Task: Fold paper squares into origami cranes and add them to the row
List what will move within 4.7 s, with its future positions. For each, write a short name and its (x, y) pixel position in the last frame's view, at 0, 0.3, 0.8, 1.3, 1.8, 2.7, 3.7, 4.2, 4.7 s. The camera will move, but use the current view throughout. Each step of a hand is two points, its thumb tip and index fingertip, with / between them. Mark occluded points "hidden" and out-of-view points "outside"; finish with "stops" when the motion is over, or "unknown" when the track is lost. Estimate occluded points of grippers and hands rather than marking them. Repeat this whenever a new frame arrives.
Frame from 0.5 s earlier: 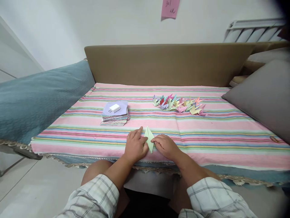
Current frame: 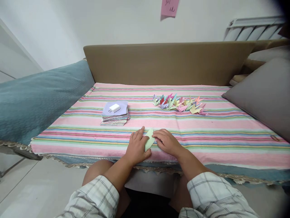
left hand: (148, 149)/(149, 140) (143, 143)/(150, 137) (144, 142)/(149, 140) (148, 142)/(147, 142) (148, 140)/(148, 139) (148, 141)/(147, 142) (148, 140)/(147, 142) (149, 141)/(150, 142) (148, 139)/(148, 141)
right hand: (158, 140)/(151, 138) (156, 142)/(152, 141) (152, 143)/(152, 141) (153, 143)/(152, 143) (151, 141)/(152, 141) stops

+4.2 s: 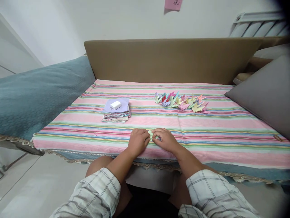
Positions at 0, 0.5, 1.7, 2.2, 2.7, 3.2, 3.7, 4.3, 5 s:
left hand: (150, 139)/(150, 139) (149, 136)/(148, 139) (147, 136)/(148, 134) (145, 136)/(151, 136) (145, 136)/(151, 136) (143, 138)/(151, 136) (143, 142)/(150, 139) (141, 144)/(148, 138) (147, 149)/(150, 139)
right hand: (154, 139)/(153, 140) (153, 138)/(153, 139) (153, 137)/(154, 137) (158, 135)/(153, 135) (161, 138)/(155, 140) (159, 141)/(152, 140) (158, 142)/(149, 138) stops

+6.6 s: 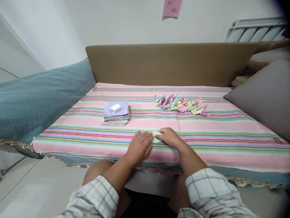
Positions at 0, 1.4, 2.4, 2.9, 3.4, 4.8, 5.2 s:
left hand: (151, 145)/(154, 136) (155, 141)/(154, 140) (154, 137)/(152, 139) (153, 136)/(151, 138) (152, 137)/(152, 137) (149, 143)/(152, 142) (158, 154)/(159, 142)

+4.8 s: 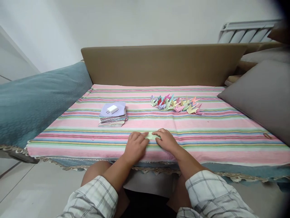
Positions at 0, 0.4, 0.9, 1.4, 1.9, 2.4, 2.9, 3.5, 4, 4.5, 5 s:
left hand: (146, 143)/(149, 142) (155, 154)/(156, 142) (156, 150)/(153, 143) (155, 151)/(155, 139) (147, 143)/(150, 142) (148, 144)/(149, 142) (148, 143)/(148, 142) (146, 139)/(147, 140) (146, 138)/(145, 141) (147, 137)/(145, 140) (144, 137)/(146, 135)
right hand: (157, 138)/(152, 133) (157, 137)/(152, 134) (158, 139)/(152, 137) (158, 139)/(151, 137) (155, 139)/(152, 139) (152, 139)/(151, 140) (151, 142)/(150, 140) (151, 138)/(151, 140) (151, 137)/(152, 140) (152, 137)/(153, 140) (153, 138)/(151, 137)

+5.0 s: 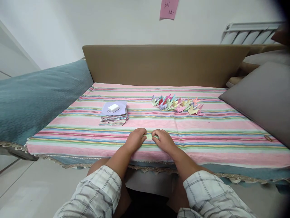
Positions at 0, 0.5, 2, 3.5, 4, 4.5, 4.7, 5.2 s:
light green origami paper: (149, 136) (150, 136) (144, 137) (145, 137) (148, 135) (151, 132) (150, 129) (150, 132)
left hand: (145, 137)/(147, 134) (147, 139)/(151, 138) (136, 139)/(138, 136) (138, 135)/(138, 136) (147, 135)/(148, 133) (147, 134)/(149, 130) (150, 132)/(148, 131) (151, 133)/(148, 135)
right hand: (154, 138)/(152, 137) (155, 138)/(150, 138) (146, 150)/(146, 136) (150, 140)/(147, 137) (150, 139)/(147, 138) (152, 135)/(154, 138) (153, 132)/(152, 131) (152, 133)/(153, 133)

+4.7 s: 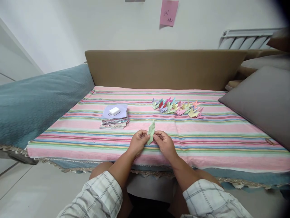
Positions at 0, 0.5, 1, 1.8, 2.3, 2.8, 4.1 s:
light green origami paper: (151, 133) (151, 135) (150, 134) (153, 137) stops
left hand: (151, 135)/(149, 135) (152, 136)/(149, 139) (152, 136)/(149, 139) (154, 139)/(152, 140) stops

